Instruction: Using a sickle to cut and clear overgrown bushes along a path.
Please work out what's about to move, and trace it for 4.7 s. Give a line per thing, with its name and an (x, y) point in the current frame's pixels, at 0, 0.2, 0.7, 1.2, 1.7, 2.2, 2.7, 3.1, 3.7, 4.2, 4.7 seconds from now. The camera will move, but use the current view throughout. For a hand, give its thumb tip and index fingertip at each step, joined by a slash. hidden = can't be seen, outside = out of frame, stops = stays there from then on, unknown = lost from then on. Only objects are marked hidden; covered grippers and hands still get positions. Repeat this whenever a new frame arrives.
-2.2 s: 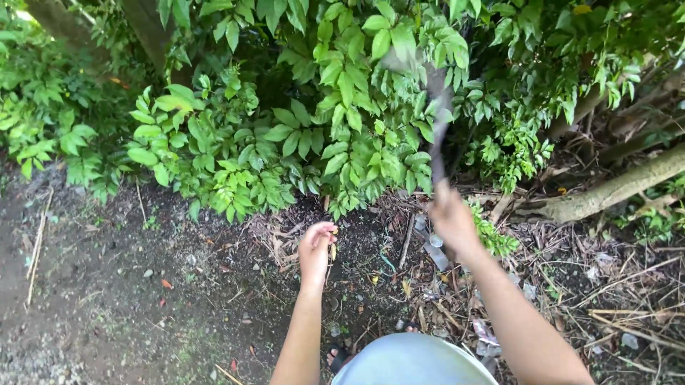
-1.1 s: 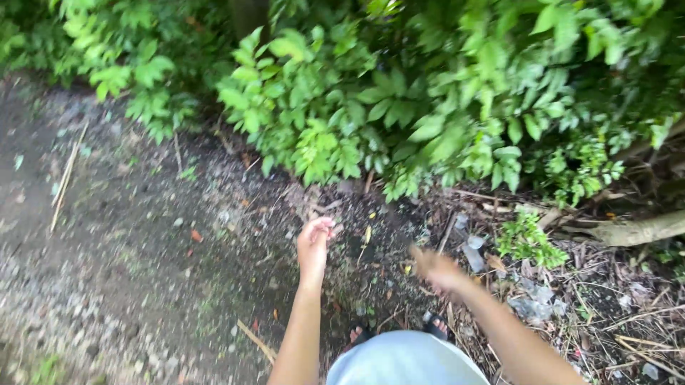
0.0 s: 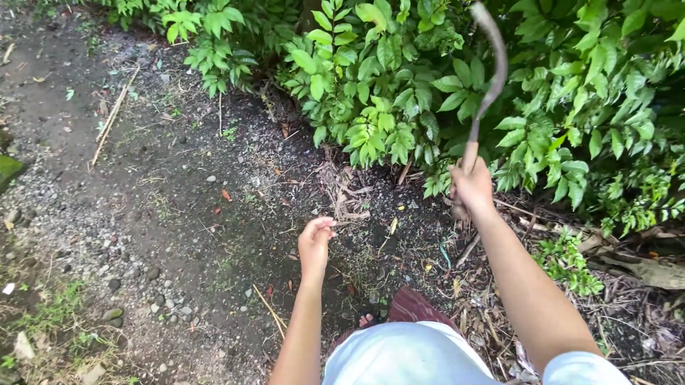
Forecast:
curved sickle with wooden handle: (477, 120) (440, 145) (423, 135) (395, 173) (427, 50) (400, 146) (396, 145) (427, 61) (411, 152) (420, 171) (451, 77)
left hand: (326, 229)/(331, 220) (331, 230)/(335, 221) (332, 212)/(335, 202) (349, 190)/(351, 181) (356, 187)/(357, 177) (354, 183)/(354, 173) (362, 177)/(363, 167) (358, 178)/(360, 167) (359, 166)/(361, 157) (355, 170)/(358, 162) (343, 175)/(348, 166)
right hand: (452, 167)/(460, 167) (429, 193)/(436, 192) (432, 162)/(431, 171) (412, 190)/(417, 198) (427, 112)/(432, 110) (420, 161)/(424, 167) (416, 160)/(418, 164) (439, 118)/(440, 117) (443, 177)/(433, 162) (440, 194)/(438, 179) (443, 141)/(445, 128)

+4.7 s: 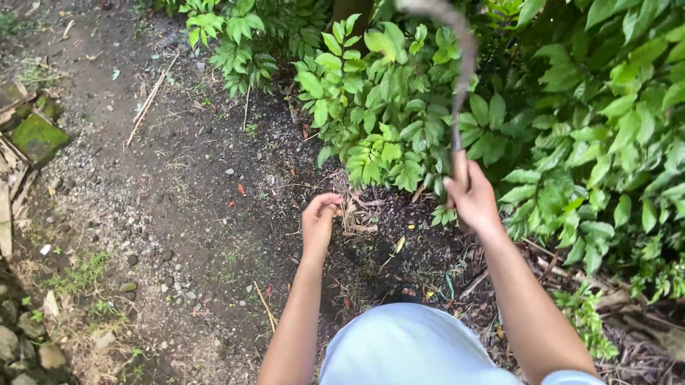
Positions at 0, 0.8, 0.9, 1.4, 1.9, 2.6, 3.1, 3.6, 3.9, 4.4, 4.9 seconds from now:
curved sickle with wooden handle: (456, 115) (456, 126) (444, 136) (442, 170) (385, 256) (405, 225) (518, 186) (403, 218) (502, 179) (376, 244) (636, 282)
left hand: (333, 205)/(338, 197) (335, 220)/(340, 211) (336, 220)/(341, 211) (339, 217)/(343, 210) (331, 221)/(336, 212) (328, 222)/(333, 212) (321, 226)/(326, 217) (305, 236)/(309, 227) (293, 258)/(296, 249) (291, 246)/(294, 237) (360, 232)/(366, 227)
right hand: (441, 183)/(446, 168) (440, 191)/(445, 177) (438, 190)/(443, 182) (448, 212)/(455, 214) (408, 277)/(412, 271) (418, 265)/(419, 246) (472, 233)/(488, 219) (423, 259)/(424, 245) (464, 227)/(473, 216) (398, 287)/(400, 265) (541, 304)/(578, 295)

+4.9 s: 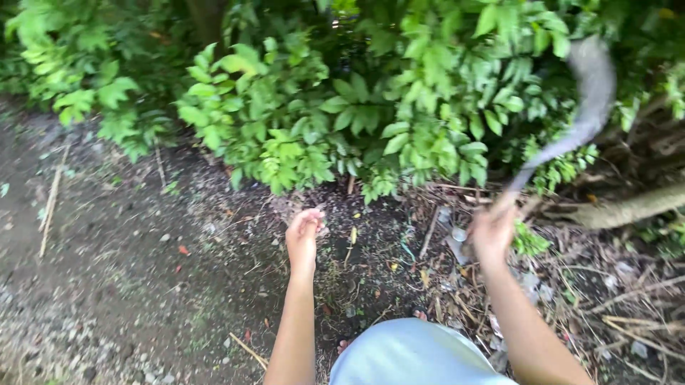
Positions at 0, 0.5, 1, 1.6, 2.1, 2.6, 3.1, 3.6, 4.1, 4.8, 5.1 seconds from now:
curved sickle with wooden handle: (535, 163) (517, 177) (437, 233) (563, 170) (596, 169) (412, 250) (583, 181) (529, 224) (437, 242) (500, 212) (484, 236)
left hand: (315, 220)/(318, 213) (367, 204)/(372, 196) (389, 208)/(394, 201) (394, 212)/(401, 204) (399, 204)/(405, 197) (389, 186)/(395, 181) (387, 177)/(393, 172) (395, 176)/(403, 171) (396, 180)/(403, 175) (427, 190)/(434, 184) (427, 192)/(435, 188)
right hand: (481, 213)/(503, 192) (510, 219)/(507, 225) (454, 273)/(455, 271) (531, 210)/(519, 217) (569, 210)/(561, 223) (447, 279)/(441, 257) (527, 224)/(542, 225) (509, 275)/(510, 269) (445, 286)/(447, 261) (499, 256)/(504, 260) (503, 283)/(498, 252)

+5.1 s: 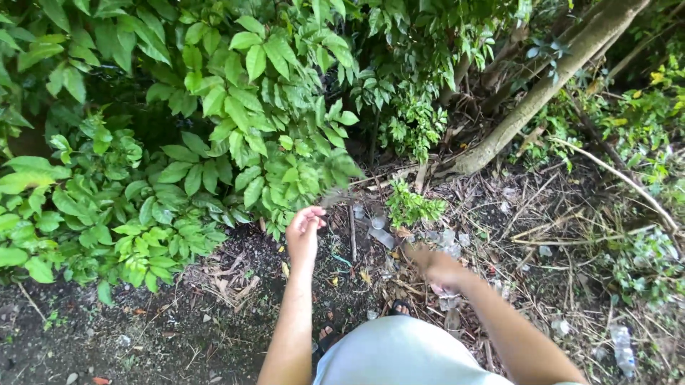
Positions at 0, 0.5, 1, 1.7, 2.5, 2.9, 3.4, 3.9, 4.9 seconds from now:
curved sickle with wooden handle: (387, 233) (390, 212) (458, 151) (419, 196) (452, 170) (391, 234) (422, 172) (339, 293) (308, 192)
left hand: (318, 218)/(323, 211) (325, 219)/(329, 210) (310, 203)/(315, 198) (305, 214)/(310, 208) (325, 217)/(328, 208) (322, 240)/(325, 230) (286, 268)/(288, 259) (242, 312)/(240, 301) (223, 360)/(220, 346)
right hand: (418, 271)/(406, 242) (412, 237)/(412, 238) (452, 205)/(457, 201) (443, 244)/(437, 225) (456, 214)/(461, 214) (408, 263)/(400, 244) (419, 219)/(421, 217) (365, 302)/(360, 290) (336, 240)/(342, 233)

